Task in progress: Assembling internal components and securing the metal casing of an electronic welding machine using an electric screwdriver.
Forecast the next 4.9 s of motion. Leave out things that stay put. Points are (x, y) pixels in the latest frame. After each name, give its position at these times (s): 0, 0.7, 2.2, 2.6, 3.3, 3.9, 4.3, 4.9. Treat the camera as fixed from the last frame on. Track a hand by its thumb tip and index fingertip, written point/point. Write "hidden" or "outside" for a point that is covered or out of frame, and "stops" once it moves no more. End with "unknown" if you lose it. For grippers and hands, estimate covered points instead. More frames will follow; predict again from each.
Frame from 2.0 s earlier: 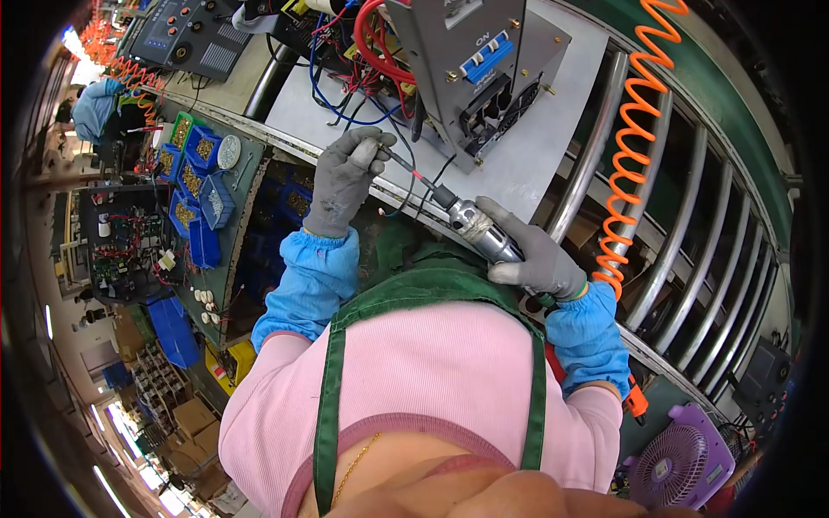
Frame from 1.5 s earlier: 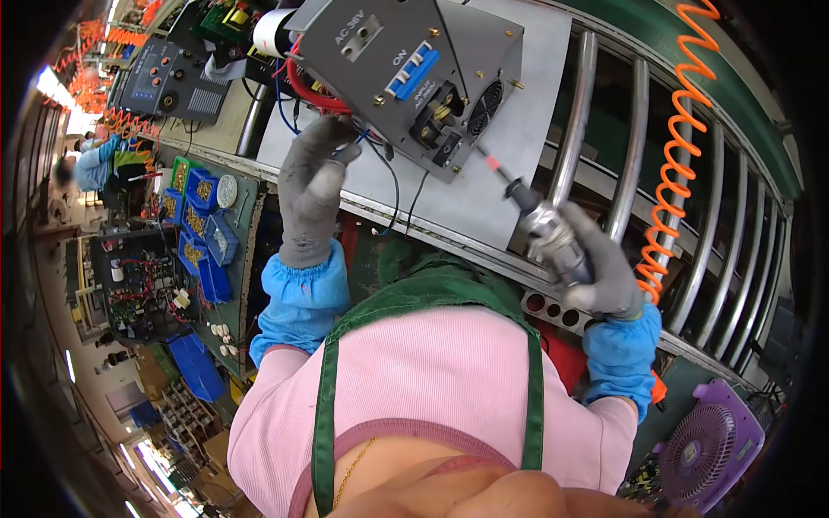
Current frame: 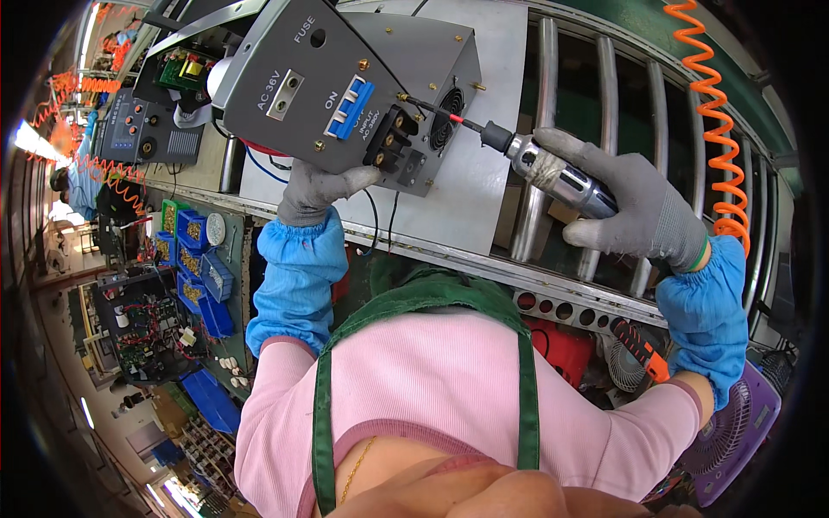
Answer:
silver pneumatic screwdriver: (544, 168) (538, 166) (320, 226) (304, 233) (311, 233) (313, 236) (328, 233) (367, 235)
left hand: (377, 173)/(363, 116) (377, 181)/(367, 122) (200, 261)/(201, 256) (207, 255)/(209, 253) (202, 263)/(203, 261) (201, 260)/(203, 259) (195, 242)/(194, 237) (304, 189)/(300, 179)
right hand: (583, 228)/(547, 140) (573, 222)/(540, 135) (317, 231)/(336, 229) (303, 244)/(318, 236) (309, 245)/(325, 238) (316, 251)/(331, 244) (327, 250)/(342, 234) (370, 262)/(381, 239)

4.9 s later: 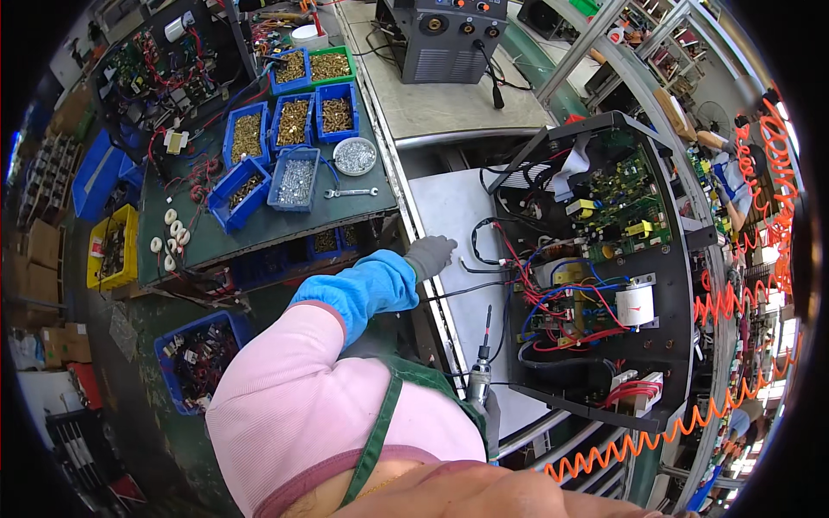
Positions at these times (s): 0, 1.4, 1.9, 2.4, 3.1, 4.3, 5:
silver pneumatic screwdriver: (479, 379) (469, 358) (464, 341) (454, 313) (454, 313) (549, 452) (551, 448)
brass screw: hidden hidden hidden (443, 216) hidden (570, 391) (562, 394)
left hand: (448, 260)/(452, 248) (472, 268)/(482, 261) (462, 245)/(472, 244) (358, 193)/(361, 179) (303, 169)/(306, 166) (567, 409)/(575, 403) (567, 412)/(578, 410)
right hand: (470, 402)/(475, 386) (459, 395)/(483, 346) (456, 381)/(479, 330) (448, 352)/(469, 302) (443, 349)/(468, 303) (530, 476)/(567, 441) (560, 468)/(562, 441)

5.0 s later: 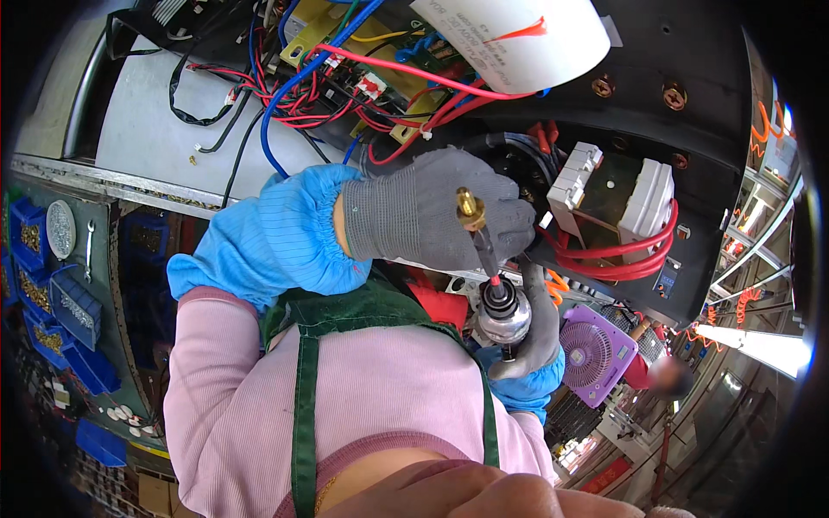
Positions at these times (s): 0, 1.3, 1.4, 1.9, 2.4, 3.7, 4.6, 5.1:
silver pneumatic screwdriver: (501, 312) (510, 306) (512, 305) (515, 295) (511, 292) (503, 286) (511, 298) (508, 314)
brass screw: (468, 205) (508, 186) (522, 180) (547, 157) (538, 128) (463, 122) (536, 139) (513, 195)
left hand: (493, 245)/(511, 230) (481, 245)/(490, 219) (436, 201)/(442, 177) (358, 231)/(369, 219) (382, 202)/(397, 186) (381, 180)/(381, 170) (463, 230)/(464, 208) (478, 233)/(485, 214)
right hand: (516, 396)/(519, 251) (503, 381)/(508, 254) (497, 375)/(510, 258) (501, 376)/(514, 255) (504, 374)/(510, 256) (508, 360)/(500, 229) (479, 371)/(512, 252) (496, 387)/(509, 259)

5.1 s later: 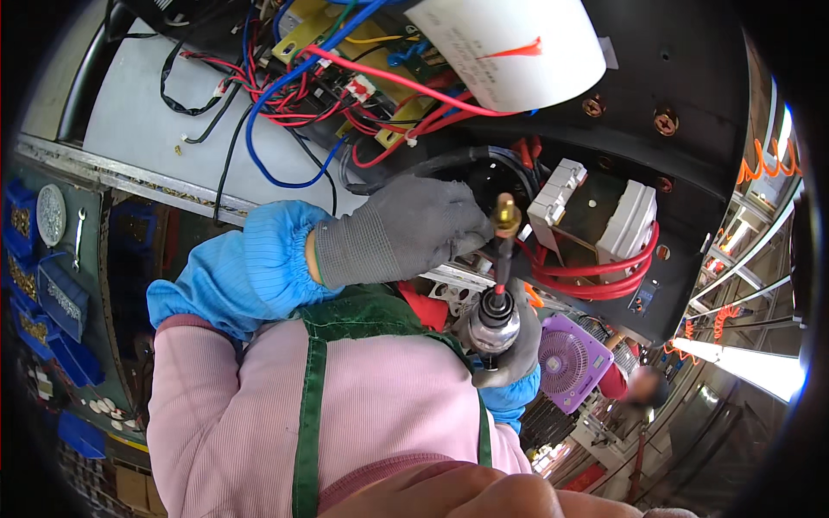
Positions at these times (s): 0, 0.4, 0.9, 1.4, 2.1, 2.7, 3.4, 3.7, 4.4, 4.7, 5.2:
silver pneumatic screwdriver: (494, 322) (481, 326) (474, 328) (475, 325) (480, 316) (480, 314) (486, 320) (486, 321) (480, 305) (492, 323) (503, 299)
brass screw: (505, 211) (402, 248) (379, 241) (409, 221) (451, 192) (448, 189) (475, 205) (476, 211) (420, 166) (403, 239) (452, 216)
left hand: (471, 246)/(479, 229) (470, 248)/(486, 236) (459, 247)/(498, 241) (458, 243)/(494, 236) (463, 267)/(496, 245) (474, 264)/(493, 243) (470, 270)/(489, 251) (472, 268)/(493, 251) (488, 257)/(492, 245) (482, 247)/(484, 232) (458, 234)/(470, 203)
right hand: (481, 390)/(496, 271) (460, 396)/(492, 267) (460, 389)/(477, 294) (455, 388)/(505, 263) (464, 377)/(492, 263) (463, 375)/(498, 259) (467, 391)/(500, 259) (469, 389)/(502, 262) (464, 372)/(500, 249) (489, 374)/(502, 296) (500, 340)/(518, 278)

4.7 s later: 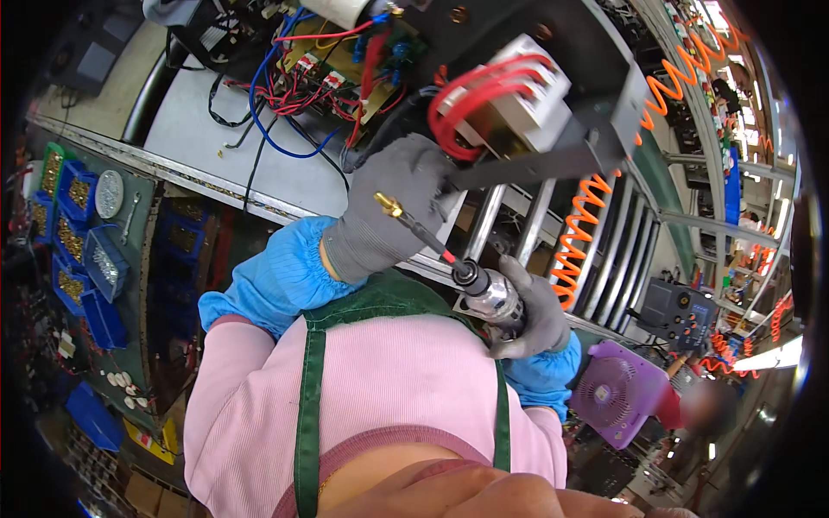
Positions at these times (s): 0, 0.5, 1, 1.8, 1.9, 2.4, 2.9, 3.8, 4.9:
silver pneumatic screwdriver: (488, 293) (508, 277) (515, 274) (523, 277) (521, 276) (531, 269) (487, 287) (395, 232) (371, 234)
brass screw: (387, 203) (428, 178) (443, 171) (447, 176) (447, 176) hidden hidden hidden hidden
left hand: (452, 195)/(448, 176) (431, 189)/(428, 150) (446, 187)/(431, 149) (454, 193)/(431, 156) (445, 192)/(433, 149) (452, 191)/(454, 154) (230, 153)/(221, 142) (239, 159)/(237, 161) (287, 163)/(299, 161)
right hand: (493, 357)/(496, 260) (512, 328)/(522, 254) (516, 327)/(530, 251) (529, 335)/(538, 252) (528, 332)/(537, 251) (529, 324)/(542, 246) (498, 333)/(490, 267) (416, 286)/(408, 205) (394, 284)/(383, 206)

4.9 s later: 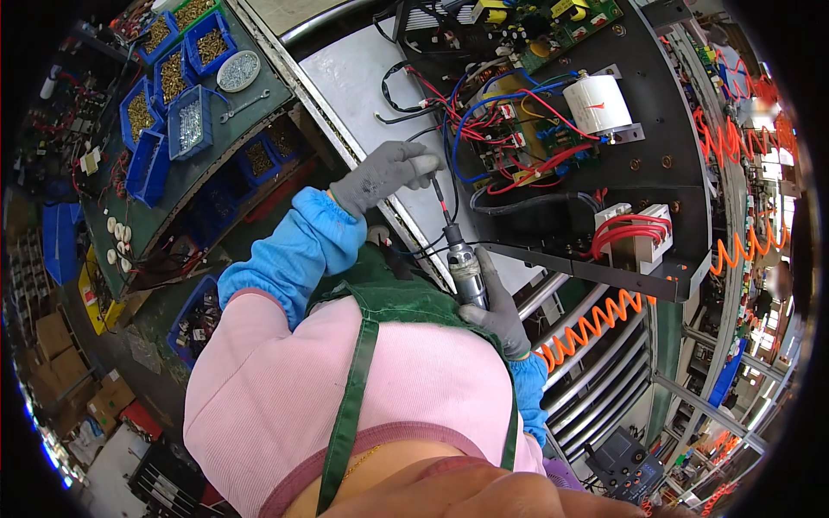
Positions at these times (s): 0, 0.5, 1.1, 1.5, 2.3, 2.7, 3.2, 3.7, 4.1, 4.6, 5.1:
silver pneumatic screwdriver: (462, 264) (470, 266) (461, 262) (447, 263) (441, 264) (446, 285) (452, 316) (411, 284) (404, 263) (396, 242) (381, 247)
brass screw: hidden (438, 153) (437, 138) (424, 137) (432, 129) (436, 144) (435, 181) (410, 159) (416, 140) (410, 129) (390, 132)
left hand: (436, 167)/(439, 172) (428, 115)/(442, 122) (482, 150)/(477, 106) (488, 129)/(485, 105) (473, 78)/(490, 69) (476, 83)/(491, 70) (448, 77)/(464, 61) (462, 92)/(476, 72) (450, 113)/(441, 73) (212, 112)/(214, 109) (201, 123)/(201, 114)
right hand: (461, 313)/(481, 249) (465, 322)/(485, 251) (456, 321)/(478, 248) (438, 322)/(468, 249) (426, 326)/(463, 254) (434, 345)/(467, 270) (444, 372)/(471, 297) (396, 339)/(439, 271) (381, 315)/(437, 247) (379, 291)/(426, 228) (366, 299)/(411, 233)

